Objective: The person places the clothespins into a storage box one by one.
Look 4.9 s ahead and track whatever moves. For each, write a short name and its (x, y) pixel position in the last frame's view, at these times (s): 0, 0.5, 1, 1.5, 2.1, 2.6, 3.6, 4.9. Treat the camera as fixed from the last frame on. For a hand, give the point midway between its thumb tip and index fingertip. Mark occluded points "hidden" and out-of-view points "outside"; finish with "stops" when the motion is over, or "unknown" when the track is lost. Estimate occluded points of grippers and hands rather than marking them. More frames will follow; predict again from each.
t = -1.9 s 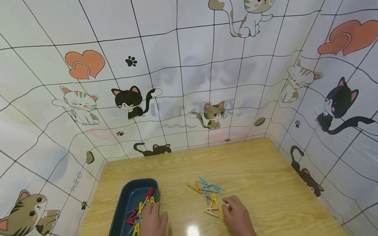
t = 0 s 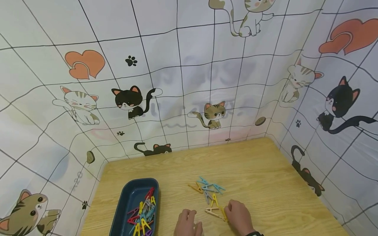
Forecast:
yellow clothespin: (223, 214) (218, 211) (206, 212) (203, 213) (180, 209) (153, 206) (143, 210) (141, 207)
left hand: (201, 219) (202, 214) (209, 217) (208, 220) (186, 215) (157, 216) (147, 221) (192, 216)
right hand: (232, 211) (221, 204) (209, 207) (206, 209) (211, 201) (200, 209) (195, 215) (220, 210)

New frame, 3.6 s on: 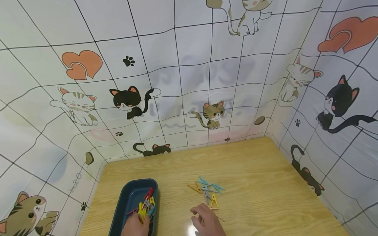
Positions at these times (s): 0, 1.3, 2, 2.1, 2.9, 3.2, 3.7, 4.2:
beige clothespin: (210, 212) (210, 212) (210, 212) (210, 212) (211, 211) (205, 208) (193, 216) (192, 216)
left hand: (146, 222) (191, 216) (202, 221) (202, 222) (199, 220) (196, 215) stops
right hand: (194, 215) (220, 210) (220, 217) (220, 218) (218, 217) (212, 215) (202, 222) (202, 223)

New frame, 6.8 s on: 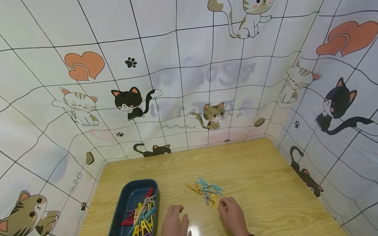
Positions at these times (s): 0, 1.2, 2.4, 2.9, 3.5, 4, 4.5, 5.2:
yellow clothespin: (214, 201) (214, 202) (201, 214) (201, 216) (183, 210) (158, 208) (145, 211) (145, 209)
left hand: (188, 214) (202, 220) (201, 210) (202, 214) (184, 209) (157, 211) (144, 216) (148, 217)
right hand: (222, 204) (222, 210) (210, 216) (209, 216) (207, 210) (193, 215) (187, 221) (191, 220)

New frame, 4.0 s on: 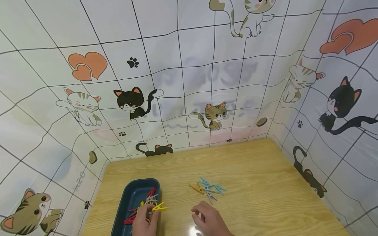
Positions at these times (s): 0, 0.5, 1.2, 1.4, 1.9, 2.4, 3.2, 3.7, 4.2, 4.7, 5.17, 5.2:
yellow clothespin: (159, 207) (147, 210) (147, 208) hidden hidden hidden hidden hidden hidden hidden hidden hidden
gray clothespin: (211, 196) (211, 196) (211, 196) (211, 196) (211, 196) (211, 196) (211, 197) (212, 199) (206, 204) (203, 209) stops
left hand: (158, 210) (146, 215) (150, 216) (159, 213) (182, 214) (196, 219) (203, 222) (201, 212) (200, 205) (202, 208) (203, 212) (202, 213)
right hand: (195, 215) (189, 220) (192, 220) (196, 217) (209, 205) (218, 200) (218, 201) (221, 203) (215, 206) (211, 210) stops

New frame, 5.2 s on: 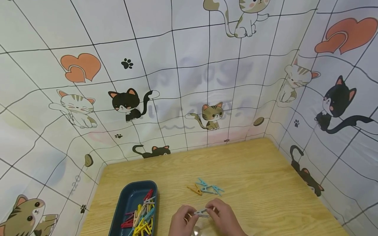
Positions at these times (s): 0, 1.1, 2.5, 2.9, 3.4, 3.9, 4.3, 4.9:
gray clothespin: (200, 213) (154, 207) (144, 210) stops
left hand: (200, 214) (153, 212) (163, 215) (178, 215) (194, 216) (204, 218) stops
right hand: (208, 210) (191, 214) (192, 216) (203, 207) (219, 195) (225, 190) (226, 191) (227, 194)

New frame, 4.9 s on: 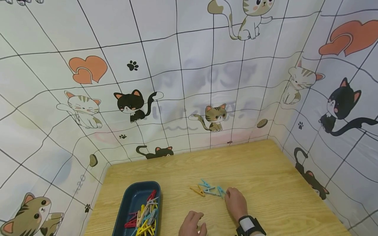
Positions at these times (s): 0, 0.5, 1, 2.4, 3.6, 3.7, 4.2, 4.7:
light blue clothespin: (221, 191) (214, 196) (203, 212) (184, 213) (146, 215) stops
left hand: (207, 221) (204, 218) (201, 213) (184, 216) (144, 223) (144, 222) (165, 215) (190, 216)
right hand: (230, 195) (223, 201) (212, 213) (202, 212) (186, 221) (186, 221) (198, 212) (212, 201)

